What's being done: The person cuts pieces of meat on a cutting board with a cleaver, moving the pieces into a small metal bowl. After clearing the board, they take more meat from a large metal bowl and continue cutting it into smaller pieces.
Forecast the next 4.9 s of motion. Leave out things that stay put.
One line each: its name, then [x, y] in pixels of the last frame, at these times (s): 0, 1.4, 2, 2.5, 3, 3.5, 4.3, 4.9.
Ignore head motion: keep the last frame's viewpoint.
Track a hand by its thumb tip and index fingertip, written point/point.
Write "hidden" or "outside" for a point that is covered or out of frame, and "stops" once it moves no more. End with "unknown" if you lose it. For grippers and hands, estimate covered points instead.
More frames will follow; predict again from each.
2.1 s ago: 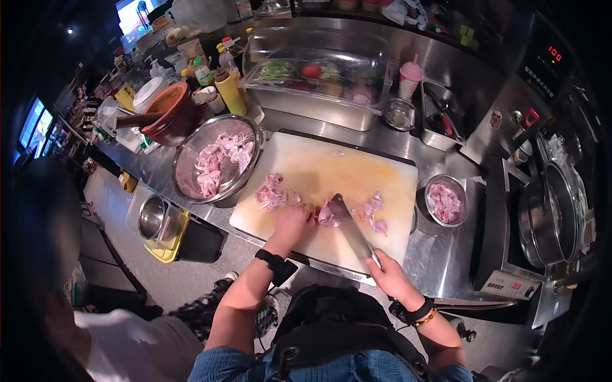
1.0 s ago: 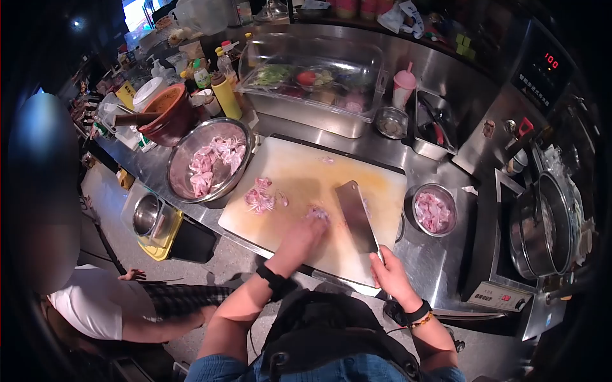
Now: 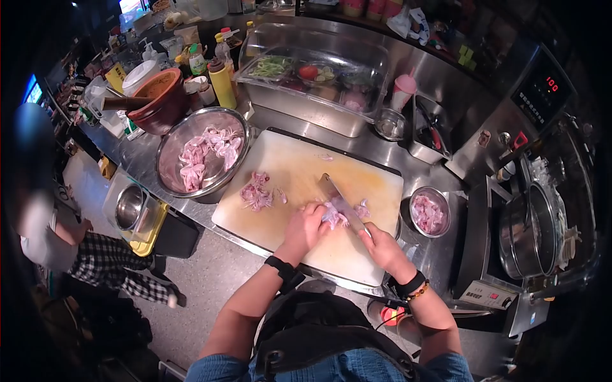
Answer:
steel cleaver: [341, 202] [326, 205] [340, 215] [378, 213] [343, 237] [363, 251] [333, 225] [319, 217]
partly cut piece of raw meat: [332, 216] [316, 223] [306, 228] [317, 233] [317, 233] [317, 233] [323, 233] [319, 237]
left hand: [326, 222]/[325, 211] [307, 227]/[306, 220] [300, 231]/[301, 224] [339, 212]/[342, 208] [288, 194]/[291, 190] [320, 221]/[321, 217] [310, 234]/[306, 233] [309, 247]/[306, 242]
right hand: [360, 234]/[364, 226] [343, 235]/[349, 230] [356, 248]/[361, 245] [386, 251]/[379, 253] [362, 271]/[361, 277] [378, 277]/[373, 280] [355, 254]/[357, 249] [338, 249]/[342, 238]

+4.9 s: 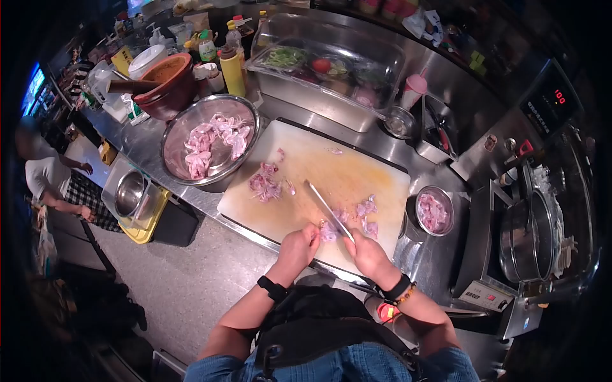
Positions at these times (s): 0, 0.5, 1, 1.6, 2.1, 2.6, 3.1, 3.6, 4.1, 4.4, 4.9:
steel cleaver: [329, 210] [354, 248] [374, 220] [337, 228] [324, 215] [348, 243] [367, 213] [347, 181] [341, 216] [350, 223] [378, 226]
partly cut piece of raw meat: [329, 230] [329, 235] [341, 204] [348, 220] [341, 221] [344, 220] [344, 220] [341, 220] [342, 230] [347, 233] [346, 217]
left hand: [317, 240]/[314, 234] [318, 236]/[314, 233] [328, 216]/[326, 212] [314, 243]/[309, 240] [329, 244]/[325, 233] [310, 218]/[308, 212] [313, 210]/[316, 206] [330, 231]/[329, 228] [330, 233]/[328, 231] [342, 238]/[340, 233] [343, 227]/[341, 218]
right hand: [347, 242]/[351, 232] [370, 278]/[376, 272] [382, 251]/[383, 250] [360, 256]/[363, 253] [345, 246]/[351, 243] [366, 274]/[372, 271] [380, 254]/[378, 254] [366, 227]/[369, 222] [354, 249]/[361, 246] [364, 257]/[370, 253] [388, 264]/[386, 265]

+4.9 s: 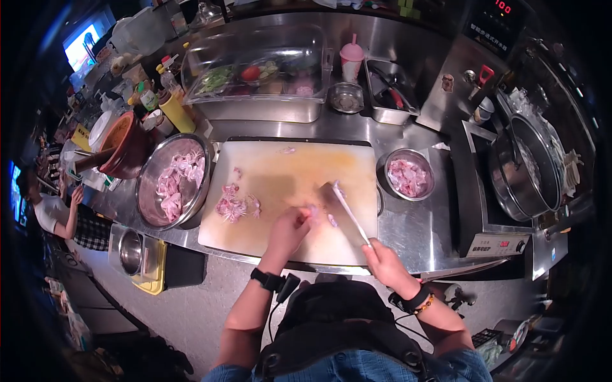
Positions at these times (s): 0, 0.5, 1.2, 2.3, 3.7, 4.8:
steel cleaver: [344, 212] [381, 209] [348, 204] [313, 197] [324, 222] [368, 214]
left hand: [311, 223]/[308, 215] [329, 195]/[327, 192] [306, 231]/[303, 228] [300, 223]/[296, 218] [262, 226]/[262, 223] [336, 221]/[333, 197]
right hand: [365, 248]/[366, 249] [398, 247]/[395, 254] [371, 233]/[370, 240] [335, 235]/[338, 239] [345, 250]/[350, 256] [386, 238]/[384, 250]

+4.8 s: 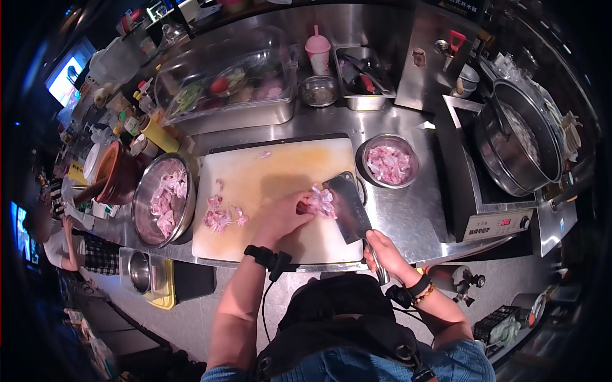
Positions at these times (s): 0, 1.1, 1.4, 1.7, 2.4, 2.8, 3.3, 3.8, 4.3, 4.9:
steel cleaver: [349, 208] [409, 172] [424, 181] [366, 186] [409, 166] [302, 186] [293, 188] stops
small metal bowl of chopped meat: [389, 161] [389, 161] [389, 161] [389, 161] [389, 161] [389, 161] [389, 161] [389, 161] [391, 134] [395, 133]
left hand: [314, 221]/[310, 196] [390, 167]/[382, 138] [367, 171]/[363, 151] [298, 202]/[294, 186] [245, 237]/[242, 224] [217, 254]/[214, 244] [215, 263]/[212, 254] [212, 270]/[208, 262] [213, 265]/[209, 256] [214, 262]/[212, 251]
right hand: [368, 232]/[367, 245] [425, 204]/[417, 213] [440, 212]/[432, 221] [395, 218]/[392, 228] [418, 200]/[416, 211] [320, 221]/[315, 201] [407, 188]/[399, 192] [394, 171]/[396, 165] [409, 148]/[417, 138] [413, 144]/[413, 147]

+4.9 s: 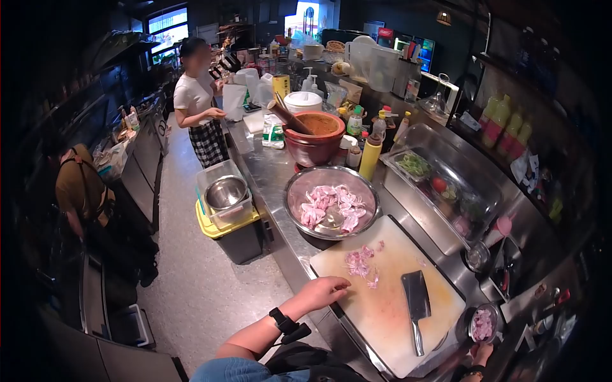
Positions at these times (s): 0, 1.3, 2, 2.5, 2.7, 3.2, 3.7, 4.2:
small metal bowl of chopped meat: [483, 324] [458, 363] [491, 324] [492, 318] stops
empty small metal bowl: hidden [440, 353] [446, 359] [456, 358] stops
large piece of raw meat: [312, 216] [312, 216] [312, 216] [312, 216] [312, 218] [315, 210] [322, 198] [331, 197]
left hand: [344, 292]/[347, 284] [338, 299]/[342, 292] [326, 297]/[329, 290] [325, 210]/[321, 209] [310, 216]/[311, 211] [307, 229]/[311, 225] [321, 191]/[323, 186] [323, 182]/[328, 174]
right hand: [484, 340]/[481, 341] [471, 374]/[470, 378] [489, 342]/[486, 342] [460, 363]/[459, 357] [439, 372]/[443, 364] [426, 370]/[429, 363] [413, 356]/[427, 338] [407, 334]/[421, 318]

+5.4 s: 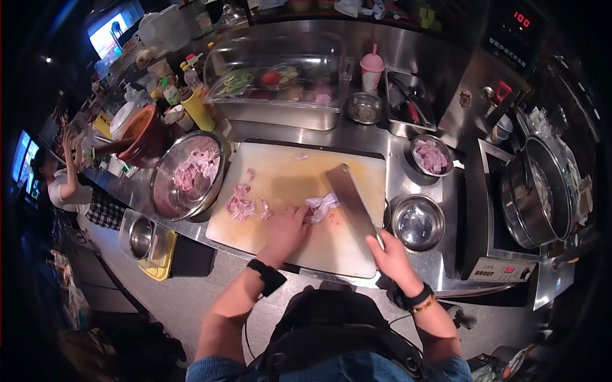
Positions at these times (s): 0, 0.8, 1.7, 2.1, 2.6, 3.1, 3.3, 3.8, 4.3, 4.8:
steel cleaver: [352, 201] [321, 190] [324, 204] [357, 213] [326, 207] [318, 212] [310, 222] [299, 192] [315, 236] [333, 240]
large piece of raw meat: [321, 206] [315, 213] [309, 219] [292, 211] [313, 228] [313, 230] [314, 222] [308, 231] [312, 221] [315, 214]
left hand: [307, 224]/[305, 209] [307, 236]/[310, 226] [304, 238]/[306, 233] [292, 222]/[291, 215] [306, 241]/[300, 232] [299, 244]/[297, 242] [299, 250]/[296, 247] [299, 251]/[296, 249] [302, 249]/[297, 240] [268, 222]/[261, 210]
right hand: [368, 240]/[370, 236] [332, 213]/[335, 208] [337, 231]/[341, 224] [363, 243]/[363, 248] [346, 246]/[351, 245] [336, 247]/[342, 243] [332, 252]/[337, 246] [317, 238]/[318, 225] [335, 261]/[339, 250] [351, 269]/[356, 264]

